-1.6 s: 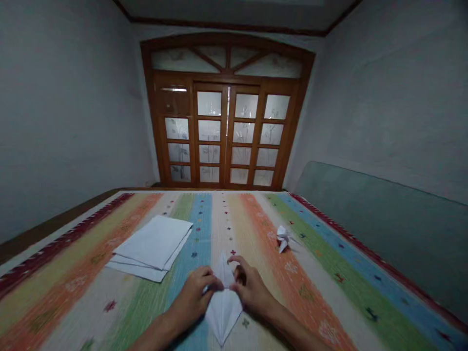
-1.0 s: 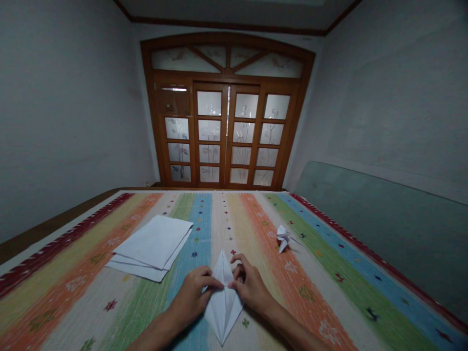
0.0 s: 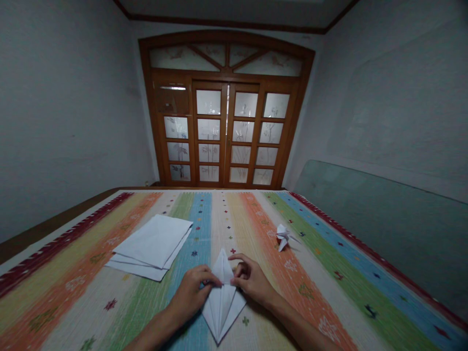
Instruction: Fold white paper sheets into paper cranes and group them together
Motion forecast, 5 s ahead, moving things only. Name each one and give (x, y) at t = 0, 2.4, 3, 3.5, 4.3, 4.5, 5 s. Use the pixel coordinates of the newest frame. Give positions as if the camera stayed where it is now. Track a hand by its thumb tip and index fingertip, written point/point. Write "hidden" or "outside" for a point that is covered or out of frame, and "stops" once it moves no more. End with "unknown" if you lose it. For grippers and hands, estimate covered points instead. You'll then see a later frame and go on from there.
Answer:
partly folded white origami paper: (222, 298) (222, 302) (223, 304) (223, 305) (222, 307) (222, 307) (223, 310)
left hand: (215, 285)/(224, 288) (210, 305)/(231, 319) (205, 312)/(233, 322) (222, 296)/(228, 274) (226, 282)/(229, 275) (227, 282)/(230, 274) (225, 291)/(235, 277)
right hand: (231, 284)/(227, 262) (232, 287)/(229, 284) (232, 289)/(231, 290) stops

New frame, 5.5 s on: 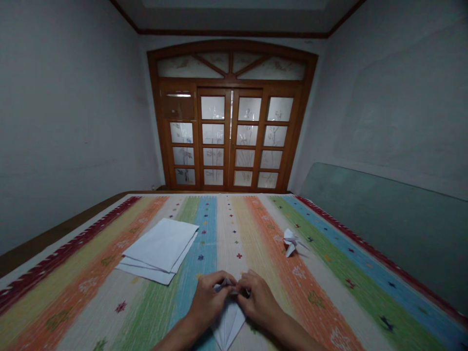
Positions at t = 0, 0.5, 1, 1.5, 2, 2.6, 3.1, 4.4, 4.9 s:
partly folded white origami paper: (230, 317) (227, 315) (228, 315) (227, 315) (232, 316) (231, 314) (229, 314) (227, 308) (228, 289)
left hand: (235, 287)/(238, 290) (234, 295)/(239, 300) (235, 304)/(239, 317) (228, 306)/(235, 304) (230, 338)/(237, 332) outside (208, 331)/(226, 331) (218, 290)/(219, 282) (221, 278)/(219, 270)
right hand: (238, 292)/(237, 296) (239, 300)/(236, 301) (235, 313)/(236, 306) (228, 335)/(234, 304) (235, 306)/(235, 304) (238, 299)/(234, 300) (239, 300)/(235, 300) (240, 295)/(233, 282) (240, 279)/(237, 261)

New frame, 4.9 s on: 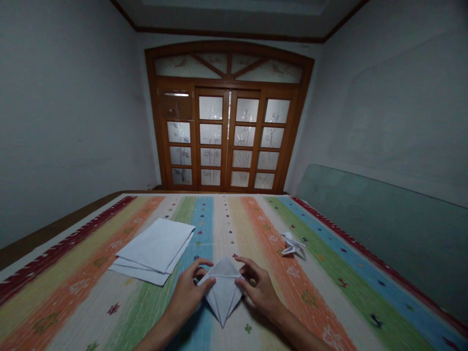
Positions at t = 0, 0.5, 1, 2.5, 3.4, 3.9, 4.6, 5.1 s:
partly folded white origami paper: (223, 290) (225, 280) (227, 279) (224, 285) stops
left hand: (216, 278)/(214, 270) (213, 278)/(216, 280) (210, 282)/(217, 288) (211, 284)/(214, 261) (214, 280)/(215, 260) (226, 299)/(225, 269) (223, 311)/(233, 293) (224, 306)/(227, 274)
right hand: (235, 279)/(233, 261) (244, 276)/(239, 278) (246, 279)/(239, 281) (236, 295)/(233, 286) (236, 294)/(231, 288) (240, 291)/(237, 284) (241, 293)/(236, 261) (236, 288)/(234, 262)

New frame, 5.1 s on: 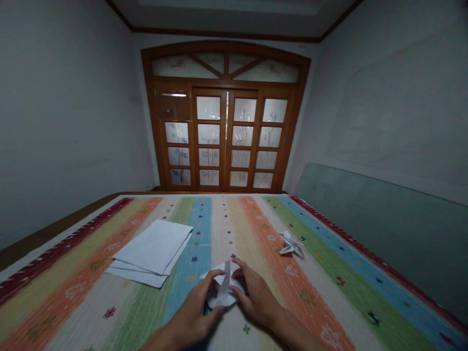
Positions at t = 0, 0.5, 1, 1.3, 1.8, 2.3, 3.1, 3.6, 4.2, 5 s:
left hand: (222, 307)/(225, 274) (227, 310)/(229, 292) (223, 305)/(229, 290) (222, 303)/(231, 292) (226, 301)/(228, 288) (229, 299)/(230, 283) (224, 311)/(228, 289) (220, 308)/(229, 288) (214, 304)/(228, 281) (219, 302)/(230, 303)
right hand: (235, 288)/(232, 262) (235, 287)/(231, 274) (236, 285)/(232, 287) (234, 291)/(231, 292) (232, 287)/(229, 291) (232, 285)/(229, 292) (233, 284)/(231, 293) (226, 302)/(226, 291) (231, 296)/(225, 293) (233, 288)/(231, 294)

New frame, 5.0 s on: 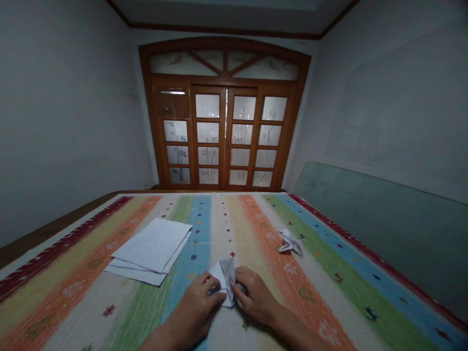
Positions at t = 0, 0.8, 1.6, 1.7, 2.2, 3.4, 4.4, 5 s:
partly folded white origami paper: (224, 282) (218, 285) (219, 286) (219, 287) (220, 286) (221, 288) stops
left hand: (218, 300)/(229, 300) (208, 289)/(209, 293) (205, 287)/(212, 276) (207, 288)/(213, 275) (212, 276)/(210, 283) (211, 283)/(220, 279) (215, 295)/(219, 293) (212, 279)/(220, 279)
right hand: (232, 285)/(230, 292) (229, 306)/(223, 292) (230, 308)/(223, 286) (230, 308)/(223, 282) (232, 308)/(224, 268) (229, 308)/(221, 273) (228, 307)/(222, 279) (230, 306)/(225, 282)

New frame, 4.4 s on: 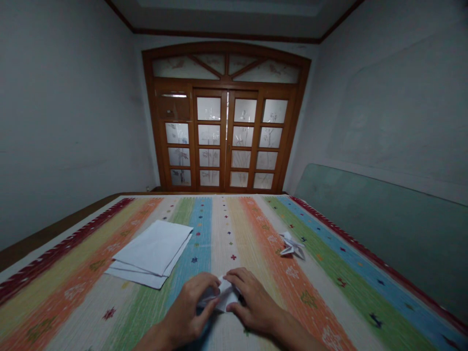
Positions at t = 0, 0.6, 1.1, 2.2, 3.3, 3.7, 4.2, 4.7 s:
left hand: (216, 299)/(220, 297) (213, 282)/(221, 283) (216, 292)/(223, 283) (214, 292)/(220, 283) (216, 290)/(222, 282) (215, 287)/(220, 276) (214, 290)/(217, 283) (215, 290)/(220, 282)

